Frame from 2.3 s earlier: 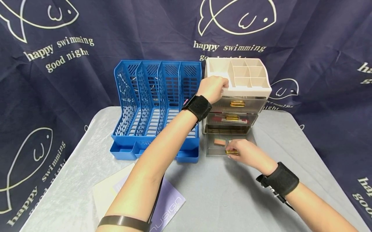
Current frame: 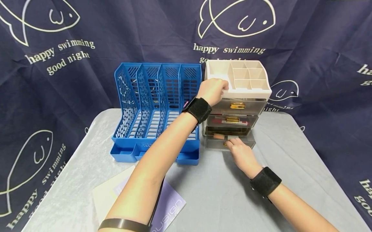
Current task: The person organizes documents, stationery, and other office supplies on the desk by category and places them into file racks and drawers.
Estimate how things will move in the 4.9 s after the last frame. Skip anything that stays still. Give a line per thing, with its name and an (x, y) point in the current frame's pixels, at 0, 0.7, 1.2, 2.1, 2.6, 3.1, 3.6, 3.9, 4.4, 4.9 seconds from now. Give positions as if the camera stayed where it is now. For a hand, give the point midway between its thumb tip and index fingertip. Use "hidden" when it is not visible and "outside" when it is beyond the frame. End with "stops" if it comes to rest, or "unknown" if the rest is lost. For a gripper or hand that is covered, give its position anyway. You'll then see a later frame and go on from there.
translucent gray drawer with gold handle: (230, 142) (229, 136) (228, 133) stops
right hand: (228, 147) (228, 140) (226, 136) (226, 135) (224, 140) (220, 156) (214, 177) (213, 189) (221, 195) (219, 199)

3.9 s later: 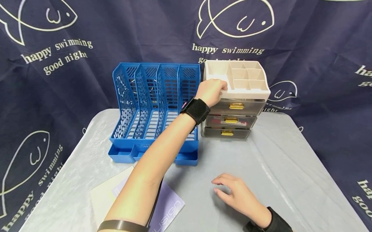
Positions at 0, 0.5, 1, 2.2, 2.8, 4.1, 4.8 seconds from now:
purple notebook with green spine: (162, 204) (162, 204) (162, 204) (162, 204) (162, 204) (162, 204) (142, 208)
left hand: (222, 91) (222, 92) (222, 96) (186, 129) (150, 145) (117, 191) (117, 193)
right hand: (212, 189) (220, 196) (218, 200) (223, 205) (226, 206) (193, 213) (173, 224)

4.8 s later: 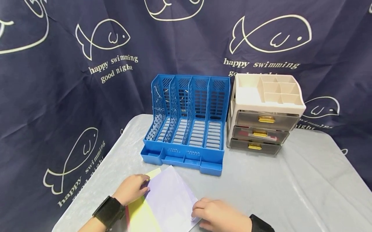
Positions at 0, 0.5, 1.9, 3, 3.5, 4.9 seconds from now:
purple notebook with green spine: (170, 200) (171, 201) (186, 203) (220, 198) (229, 193) (237, 190)
left hand: (146, 188) (147, 184) (170, 174) (210, 172) (209, 164) (210, 175)
right hand: (195, 225) (193, 230) (220, 202) (240, 193) (253, 195) (262, 190)

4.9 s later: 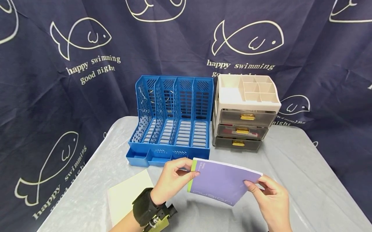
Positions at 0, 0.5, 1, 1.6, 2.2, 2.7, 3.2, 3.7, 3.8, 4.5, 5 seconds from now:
purple notebook with green spine: (223, 182) (223, 184) (207, 159) (189, 131) (190, 116) (192, 112) (193, 112) (197, 113) stops
left hand: (198, 173) (197, 180) (183, 165) (170, 141) (177, 120) (182, 114) (184, 114) (188, 114) (187, 114) (189, 116) (189, 117)
right hand: (246, 183) (247, 183) (246, 185) (247, 191) (245, 194) (242, 196) (242, 197) (241, 199) stops

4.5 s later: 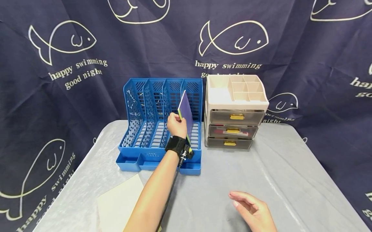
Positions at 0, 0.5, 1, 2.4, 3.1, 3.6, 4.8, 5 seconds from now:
yellow notebook with pink spine: (123, 206) (123, 206) (123, 206) (123, 206) (123, 206) (123, 206) (130, 207) (130, 208)
left hand: (179, 118) (179, 119) (180, 118) (161, 125) (147, 147) (132, 163) (95, 196) (93, 197)

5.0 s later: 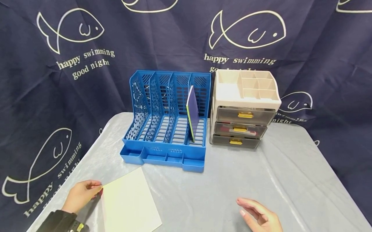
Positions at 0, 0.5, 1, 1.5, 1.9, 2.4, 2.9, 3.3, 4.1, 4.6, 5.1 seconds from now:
yellow notebook with pink spine: (130, 203) (130, 203) (132, 203) (130, 200) (132, 195) (132, 205) (189, 195) (199, 191) (218, 181) (224, 181) (225, 187)
left hand: (97, 188) (98, 186) (105, 184) (109, 173) (117, 161) (140, 148) (169, 150) (178, 148) (190, 161) (194, 169) (198, 167)
right hand: (239, 208) (238, 208) (233, 209) (232, 209) (231, 208) (228, 205) (219, 195) (222, 196) (234, 192) (249, 181) (257, 176)

